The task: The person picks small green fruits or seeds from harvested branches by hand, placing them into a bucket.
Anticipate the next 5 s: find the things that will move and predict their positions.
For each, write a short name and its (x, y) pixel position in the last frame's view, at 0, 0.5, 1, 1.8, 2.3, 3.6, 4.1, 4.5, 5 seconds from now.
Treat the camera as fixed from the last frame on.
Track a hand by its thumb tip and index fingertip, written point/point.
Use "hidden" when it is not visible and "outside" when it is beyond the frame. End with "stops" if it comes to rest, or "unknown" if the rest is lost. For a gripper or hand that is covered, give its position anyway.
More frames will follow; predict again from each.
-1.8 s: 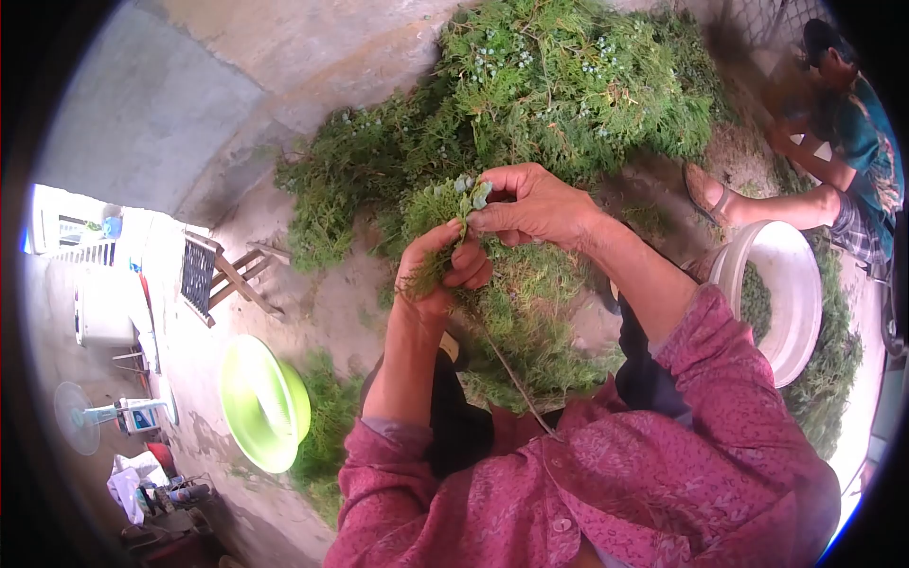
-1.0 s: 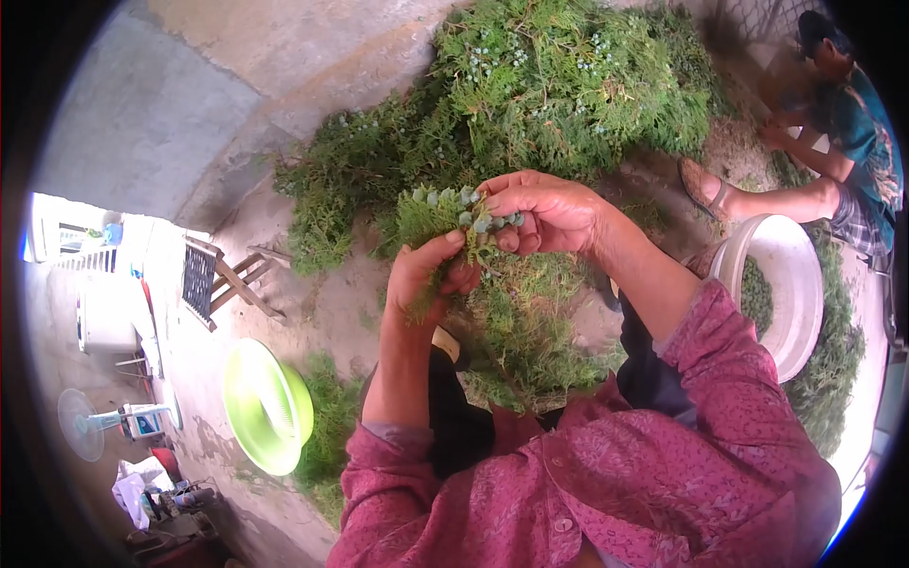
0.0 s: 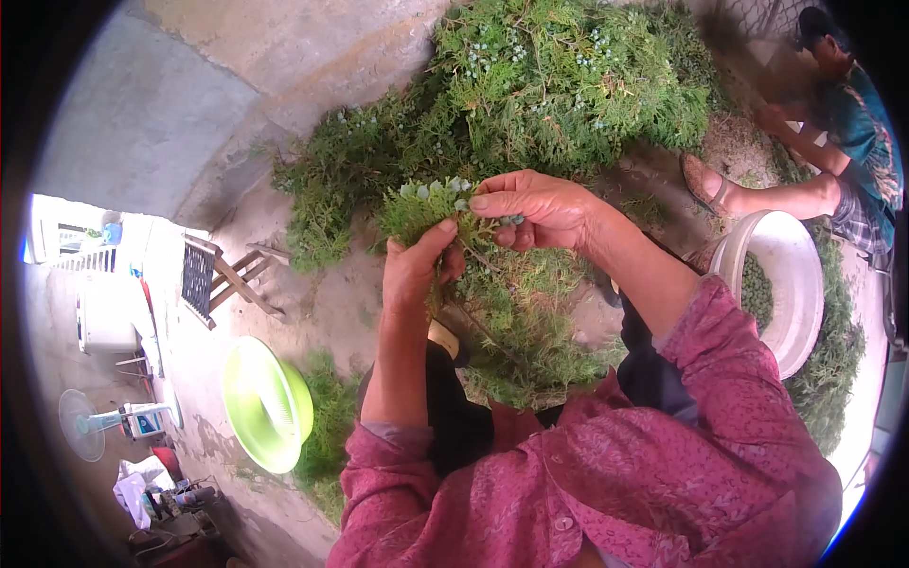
leafy cypress sprig: (429, 213) (432, 210) (438, 210) (444, 213) (467, 206) (634, 379) (646, 394) (549, 396) (472, 393)
handful of small green cones: (511, 219) (505, 205) (500, 193) hidden hidden hidden hidden hidden hidden
left hand: (449, 220)/(451, 224) (455, 216)/(457, 219) (471, 223)/(470, 223) (467, 226)/(466, 229) (483, 232)/(486, 232) (622, 409)/(629, 366) (609, 443)/(662, 398) (581, 450)/(570, 412) (496, 405)/(500, 377)
right hand: (475, 201)/(480, 208) (485, 206)/(486, 203) (484, 207)/(489, 191) (499, 178)/(498, 180) (511, 184)/(515, 197) (703, 417)/(682, 391) (644, 394)/(641, 368) (604, 404)/(597, 374) (590, 398)/(577, 375)

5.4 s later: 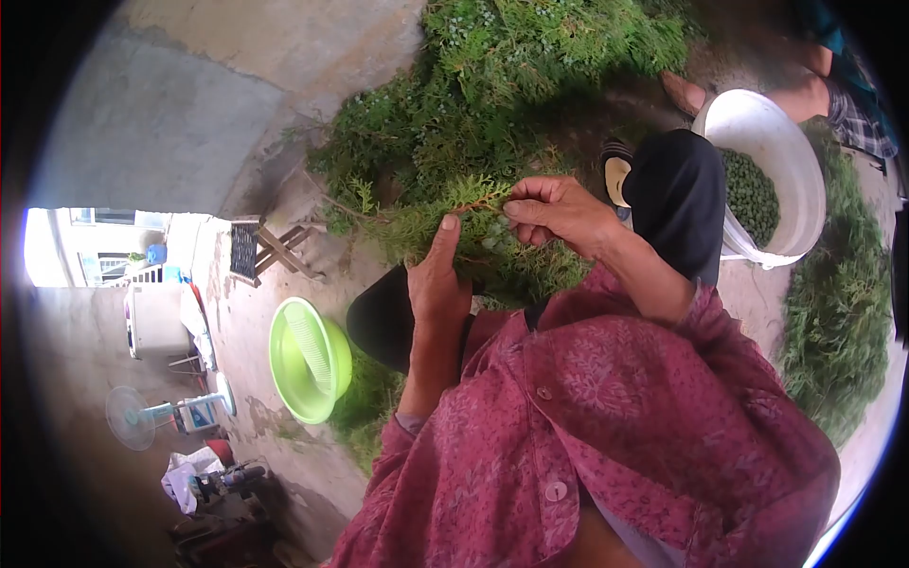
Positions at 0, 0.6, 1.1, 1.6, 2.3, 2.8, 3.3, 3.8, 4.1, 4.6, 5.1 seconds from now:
leafy cypress sprig: (440, 222) (416, 215) (433, 223) (383, 225) (430, 220) (430, 215) (404, 215) (423, 222) (428, 224) (430, 220) (432, 216)
handful of small green cones: hidden hidden hidden hidden (530, 234) (532, 251) (535, 269) (524, 252) (517, 241) (514, 262) (515, 264)
left hand: (444, 221)/(456, 212) (393, 225)/(421, 211) (441, 226)/(453, 216) (363, 226)/(385, 215) (411, 224)/(431, 207) (447, 222)/(453, 214) (412, 219)/(411, 212) (441, 213)/(437, 206) (454, 218)/(450, 211) (459, 217)/(450, 206) (445, 213)/(443, 211)
right hand: (507, 208)/(505, 210) (531, 217)/(525, 206) (490, 226)/(480, 217) (522, 224)/(509, 221) (510, 204)/(500, 215) (477, 245)/(482, 244) (503, 256)/(499, 268) (474, 258)/(482, 255) (495, 216)/(497, 224) (491, 241)/(493, 248) (496, 251)/(497, 258)

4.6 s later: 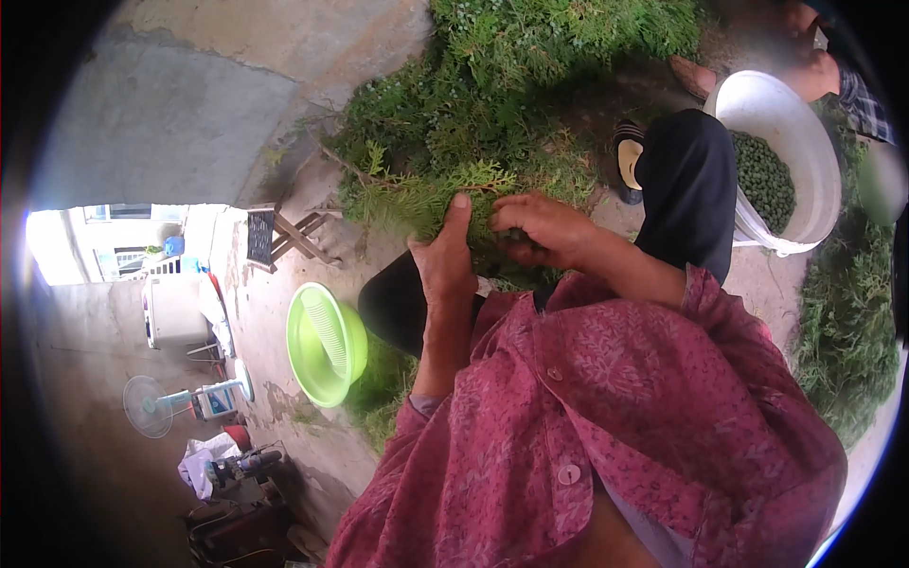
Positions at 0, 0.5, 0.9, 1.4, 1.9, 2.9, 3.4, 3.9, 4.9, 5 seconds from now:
leafy cypress sprig: (432, 200) (435, 197) (420, 190) (428, 190) (430, 189) (290, 319) hidden hidden hidden hidden
cypress branch with bare woody stem: hidden hidden hidden hidden hidden (471, 156) (471, 156) (471, 156) (456, 158) (447, 153)
left hand: (461, 197)/(452, 186) (447, 193)/(446, 191) (405, 188)/(415, 199) (419, 187)/(441, 185) (422, 188)/(442, 189) (308, 313)/(322, 316) (418, 420)/(405, 423) (354, 180)/(338, 173) (378, 189)/(365, 184) (377, 190)/(363, 187)
right hand: (493, 220)/(496, 227) (498, 230)/(499, 237) (490, 227)/(484, 226) (474, 228)/(478, 222) (489, 224)/(485, 223) (729, 75)/(730, 63) (743, 100)/(750, 98) (521, 127)/(526, 119) (491, 176)/(497, 174) (480, 162)/(481, 162)

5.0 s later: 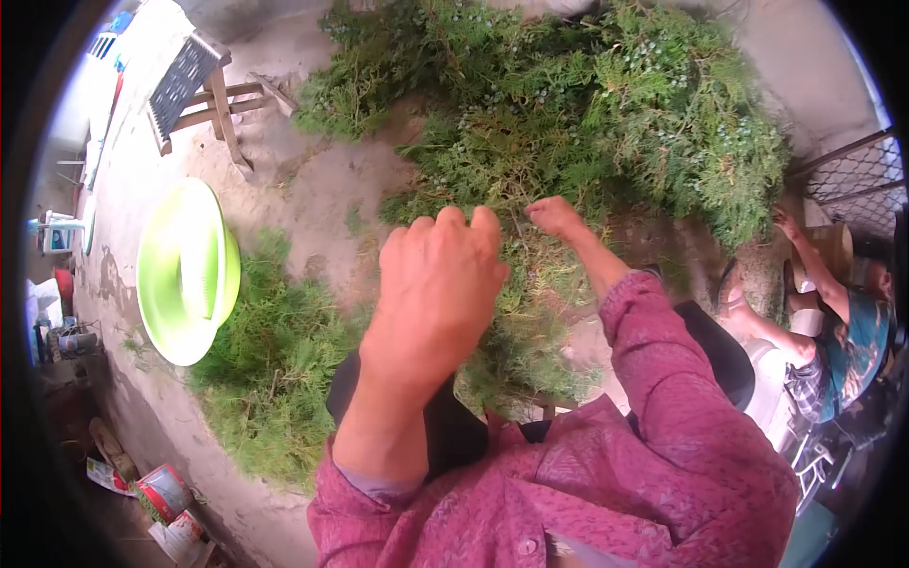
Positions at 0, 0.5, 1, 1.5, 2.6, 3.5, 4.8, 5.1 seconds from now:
cypress branch with bare woody stem: (500, 168) (599, 210) (595, 136) (645, 174) (611, 162) (643, 223) (632, 196) (598, 174)
left hand: (495, 267)/(474, 240) (585, 245)/(574, 206) (649, 175)/(629, 167) (674, 107)/(674, 101) (635, 66)/(640, 81) (650, 229)/(643, 173) (680, 165)/(670, 172) (624, 117)/(621, 128)
right hand: (534, 216)/(529, 211) (663, 228)/(635, 222) (797, 212)/(753, 180) (790, 235)/(772, 222) (731, 243)/(721, 235) (704, 269)/(698, 268) (703, 235)/(704, 232) (778, 232)/(767, 224)

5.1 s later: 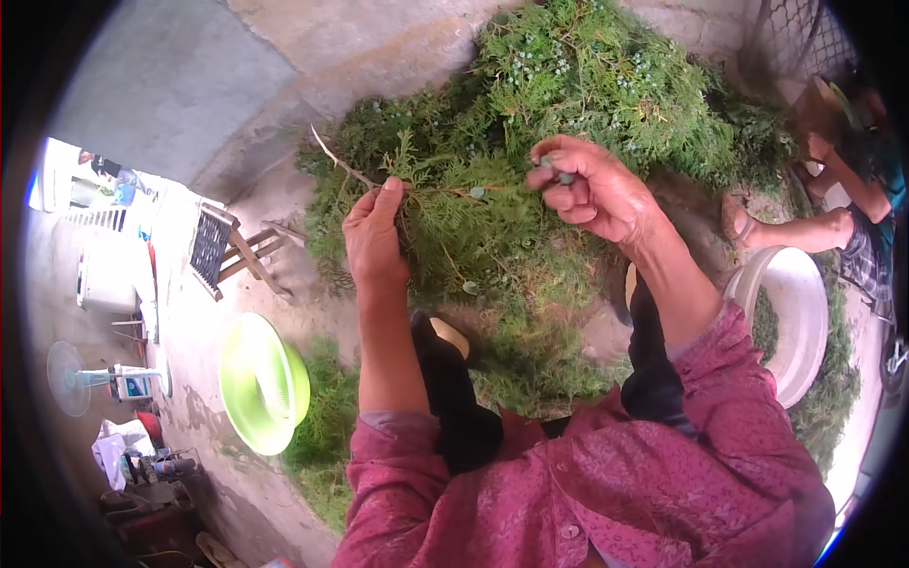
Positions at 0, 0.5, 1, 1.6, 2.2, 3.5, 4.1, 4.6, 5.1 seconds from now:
cypress branch with bare woody stem: (438, 210) (435, 209) (420, 202) (371, 199) (350, 207) (321, 216) (376, 188) (488, 215) (498, 211)
handful of small green cones: (558, 173) (491, 201) (500, 199) (512, 197) (492, 228) hidden hidden hidden hidden
left hand: (391, 181)/(400, 185) (401, 180)/(413, 186) (399, 185)/(410, 199) (330, 196)/(345, 201) (321, 205)/(337, 210) (301, 217)/(318, 225) (319, 206)/(329, 210) (438, 174)/(451, 164) (443, 181)/(450, 176)
right hand: (554, 155)/(545, 158) (501, 210)/(494, 189) (482, 214)/(473, 200) (504, 173)/(498, 172) (485, 206)/(488, 211) (464, 257)/(460, 262) (606, 212)/(601, 213) unknown

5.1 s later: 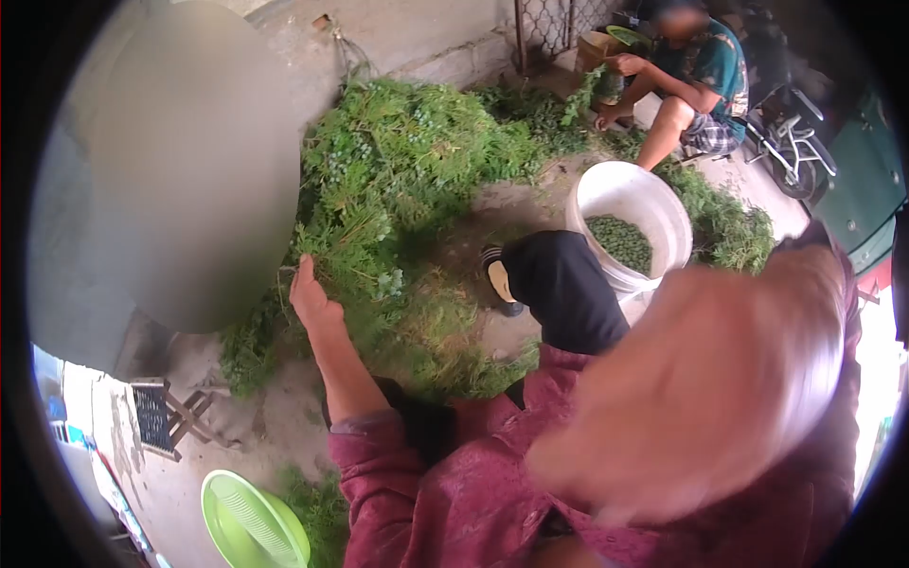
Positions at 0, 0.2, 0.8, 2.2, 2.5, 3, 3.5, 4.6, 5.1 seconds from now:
cypress branch with bare woody stem: (348, 263) (338, 283) (336, 263) (346, 258) (364, 256) (362, 261) (370, 276) (356, 279) (375, 271)
handful of small green cones: hidden hidden hidden hidden hidden (461, 307) (428, 273) hidden hidden
left hand: (304, 256)/(309, 254) (294, 263)/(295, 264) (294, 271)/(298, 271) (302, 257)/(311, 254) (326, 243)/(333, 249) (317, 248)/(328, 250) (324, 257)/(335, 260) (311, 265)/(323, 265) (335, 255)/(345, 257)
right hand: (647, 429)/(618, 368) (544, 441)/(531, 388) (478, 445)/(446, 406) (419, 257)/(419, 248) (402, 259)/(403, 250) (451, 301)/(440, 302) (420, 273)/(409, 257) (571, 193)/(563, 187) (487, 243)/(482, 224)

